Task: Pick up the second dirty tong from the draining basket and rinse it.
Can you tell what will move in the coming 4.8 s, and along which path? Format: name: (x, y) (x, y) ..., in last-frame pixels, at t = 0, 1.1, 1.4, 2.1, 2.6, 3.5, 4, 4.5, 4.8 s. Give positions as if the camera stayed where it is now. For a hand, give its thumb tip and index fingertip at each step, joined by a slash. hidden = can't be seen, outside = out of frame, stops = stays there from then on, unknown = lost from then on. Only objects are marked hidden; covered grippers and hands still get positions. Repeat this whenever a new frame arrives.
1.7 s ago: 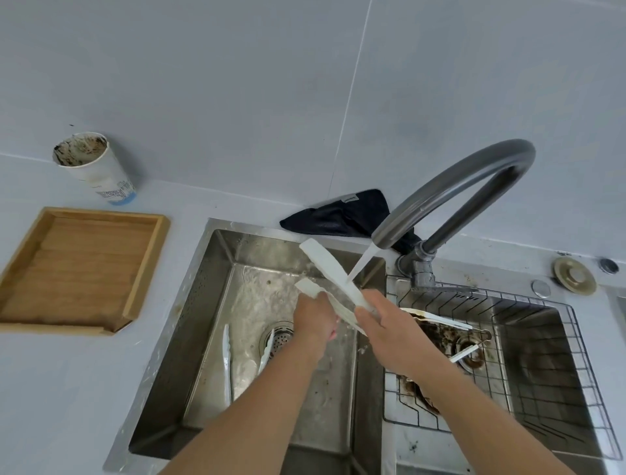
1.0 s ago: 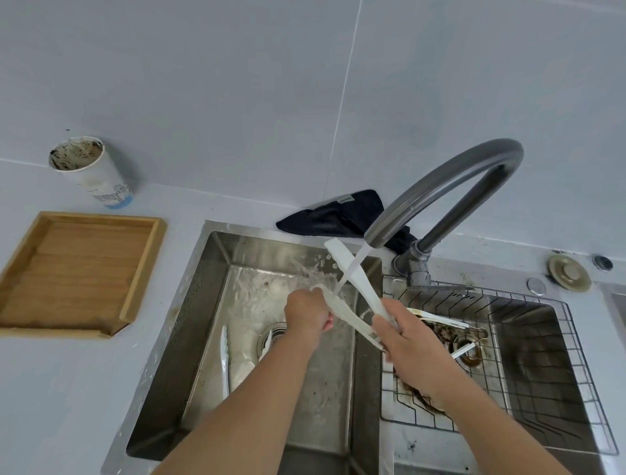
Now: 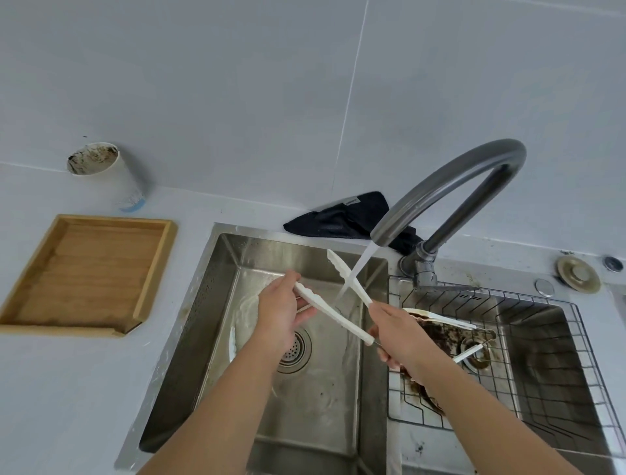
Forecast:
white tongs: (348, 306) (329, 288) (339, 293) (355, 302) (368, 307) (335, 370) (274, 373) (251, 383) (242, 381)
left hand: (295, 275)/(304, 279) (337, 308)/(336, 295) (325, 293)/(323, 289) (340, 296)/(341, 286) (348, 301)/(338, 278) (299, 352)/(299, 344) (257, 350)/(253, 351) (240, 367)/(229, 352) (229, 363)/(220, 354)
right hand: (372, 305)/(361, 318) (340, 274)/(333, 307) (351, 280)/(344, 326) (371, 302)/(357, 336) (385, 309)/(363, 338) (349, 361)/(325, 395) (281, 379)/(285, 391) (249, 389)/(264, 375) (246, 378)/(257, 369)

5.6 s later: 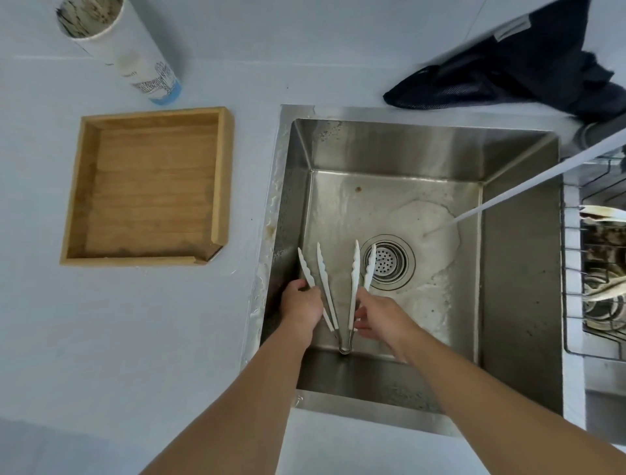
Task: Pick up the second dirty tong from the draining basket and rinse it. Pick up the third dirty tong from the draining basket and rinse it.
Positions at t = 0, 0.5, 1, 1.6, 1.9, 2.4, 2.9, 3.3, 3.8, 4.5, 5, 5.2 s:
white tongs: (606, 250) (606, 250) (606, 250) (606, 250) (606, 250) (606, 250) (606, 250) (621, 248) outside outside outside outside
left hand: (316, 287)/(311, 277) (319, 294)/(325, 294) (315, 314)/(325, 315) (400, 319)/(409, 317) (496, 319)/(498, 316) outside outside/(622, 210) (608, 302)/(614, 198) (612, 261)/(621, 214) outside (623, 214)/(623, 205) (584, 206)/(569, 200)
right hand: (355, 288)/(344, 310) (371, 286)/(361, 305) (461, 299)/(426, 306) outside/(624, 325) outside outside outside outside outside outside outside outside

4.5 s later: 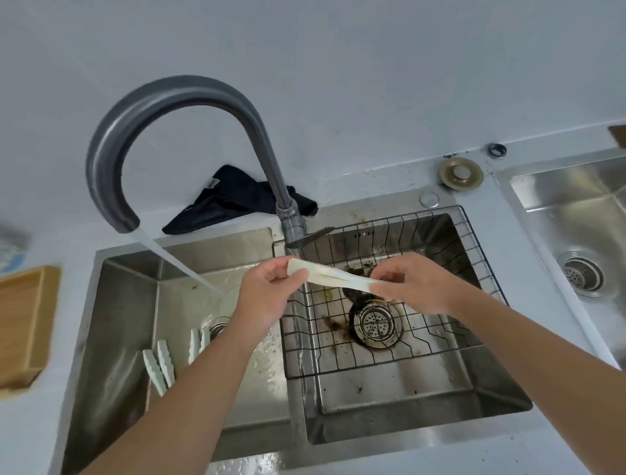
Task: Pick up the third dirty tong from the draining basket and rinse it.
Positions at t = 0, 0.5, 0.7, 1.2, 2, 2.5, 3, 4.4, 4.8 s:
white tongs: (340, 279) (300, 298) (277, 302) (245, 307) (221, 291) (212, 292) (219, 288) (196, 266) (191, 265)
left hand: (304, 272)/(301, 258) (251, 282)/(254, 275) (228, 283)/(233, 278) (198, 289)/(198, 277) (221, 278)/(187, 258) (210, 274)/(180, 257) (232, 281)/(185, 260) (216, 282)/(204, 264) (203, 278)/(198, 265)
right hand: (367, 285)/(369, 291) (318, 304)/(318, 316) (293, 311)/(294, 319) (246, 313)/(248, 324) (222, 297)/(227, 309) (206, 306)/(218, 288) (215, 303)/(225, 283) (195, 256)/(192, 294) (188, 257)/(190, 284)

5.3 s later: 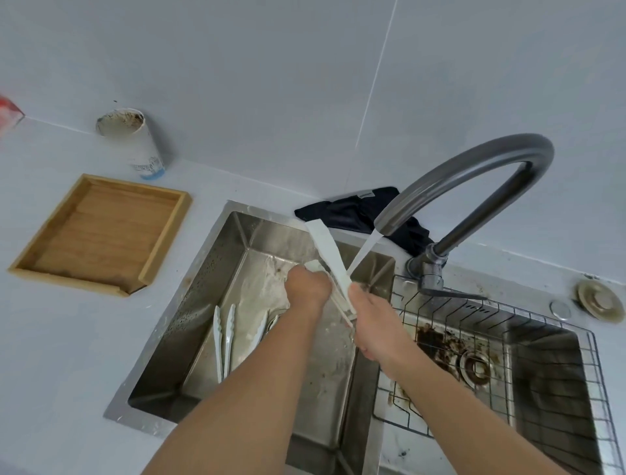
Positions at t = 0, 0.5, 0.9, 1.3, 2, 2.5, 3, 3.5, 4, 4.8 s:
white tongs: (337, 280) (361, 289) (373, 296) (379, 297) (362, 295) (341, 287) (350, 299) (355, 304) (357, 317) (325, 342)
left hand: (316, 278)/(318, 275) (342, 289)/(338, 267) (337, 280)/(343, 266) (328, 269)/(338, 268) (319, 242)/(320, 249) (324, 272)/(336, 268) (330, 286)/(339, 278) (323, 276)/(333, 287) (338, 276)/(352, 288) (327, 324)/(333, 331)
right hand: (353, 281)/(340, 311) (377, 287)/(354, 319) (397, 299)/(369, 323) (405, 303)/(373, 323) (352, 319)/(376, 282) (351, 301)/(339, 282) (366, 310)/(347, 348) (375, 314)/(353, 356) (374, 326)/(355, 348) (337, 355)/(327, 357)

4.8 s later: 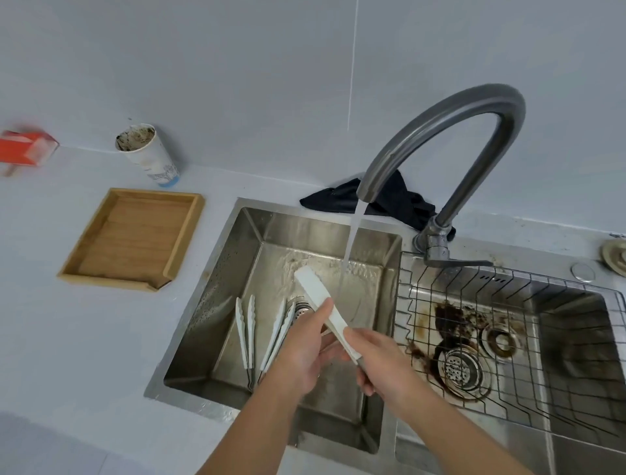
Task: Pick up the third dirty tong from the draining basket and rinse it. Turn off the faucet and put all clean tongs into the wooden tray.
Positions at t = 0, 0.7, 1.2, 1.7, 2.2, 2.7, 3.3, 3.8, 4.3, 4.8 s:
white tongs: (259, 345) (259, 345) (259, 345) (259, 345) (258, 337) (258, 335) (266, 324) (283, 315) (300, 290) (304, 270)
white tongs: (333, 317) (280, 329) (271, 338) (268, 341) (267, 341) (265, 339) (273, 329) (291, 319) (309, 294) (314, 275)
white tongs: (261, 339) (261, 339) (261, 339) (261, 339) (258, 332) (258, 330) (264, 321) (280, 313) (298, 288) (301, 267)
left hand: (333, 300)/(341, 308) (278, 316)/(273, 314) (263, 325)/(263, 318) (249, 338)/(244, 336) (260, 340)/(246, 330) (258, 343)/(244, 324) (264, 334)/(255, 310) (279, 325)/(276, 300) (296, 296)/(286, 266) (298, 276)/(290, 244)
right hand: (344, 327)/(335, 331) (277, 333)/(294, 323) (275, 350)/(282, 336) (271, 353)/(281, 338) (267, 344)/(281, 341) (265, 348)/(282, 341) (272, 335)/(283, 326) (285, 323)/(293, 317) (304, 303)/(314, 289) (324, 263)/(323, 260)

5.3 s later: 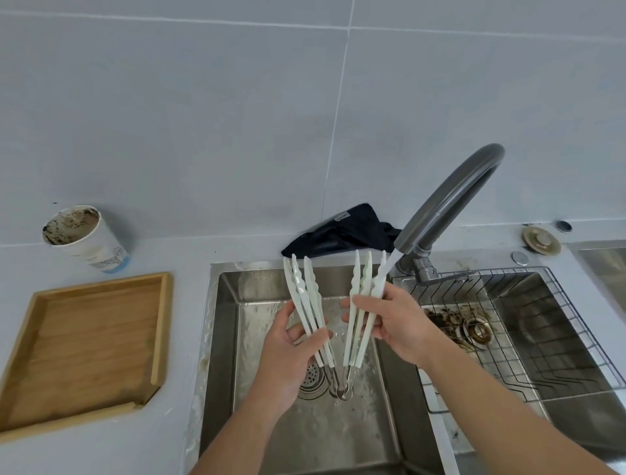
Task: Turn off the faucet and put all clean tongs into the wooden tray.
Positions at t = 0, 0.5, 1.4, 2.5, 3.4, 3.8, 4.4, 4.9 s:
white tongs: (336, 323) (346, 296) (376, 318) (376, 364) (366, 382) (364, 382) (370, 369) (347, 364)
white tongs: (342, 323) (351, 296) (381, 318) (381, 364) (373, 382) (371, 381) (376, 368) (353, 363)
white tongs: (336, 321) (345, 295) (377, 317) (377, 362) (365, 380) (363, 379) (371, 366) (347, 361)
gray faucet lever: (445, 278) (445, 278) (445, 278) (445, 278) (453, 273) (459, 273) stops
left hand: (329, 334)/(308, 300) (336, 296)/(314, 268) (341, 288)/(358, 289) (362, 350)/(352, 320) (351, 368)/(342, 342) (351, 371)/(337, 345) (360, 359)/(346, 336) (334, 352)/(320, 330)
right hand: (352, 298)/(348, 294) (373, 254)/(350, 270) (398, 292)/(393, 293) (399, 334)/(388, 340) (493, 240)/(464, 259) (493, 257)/(466, 267) (419, 325)/(403, 327) (368, 356)/(365, 330)

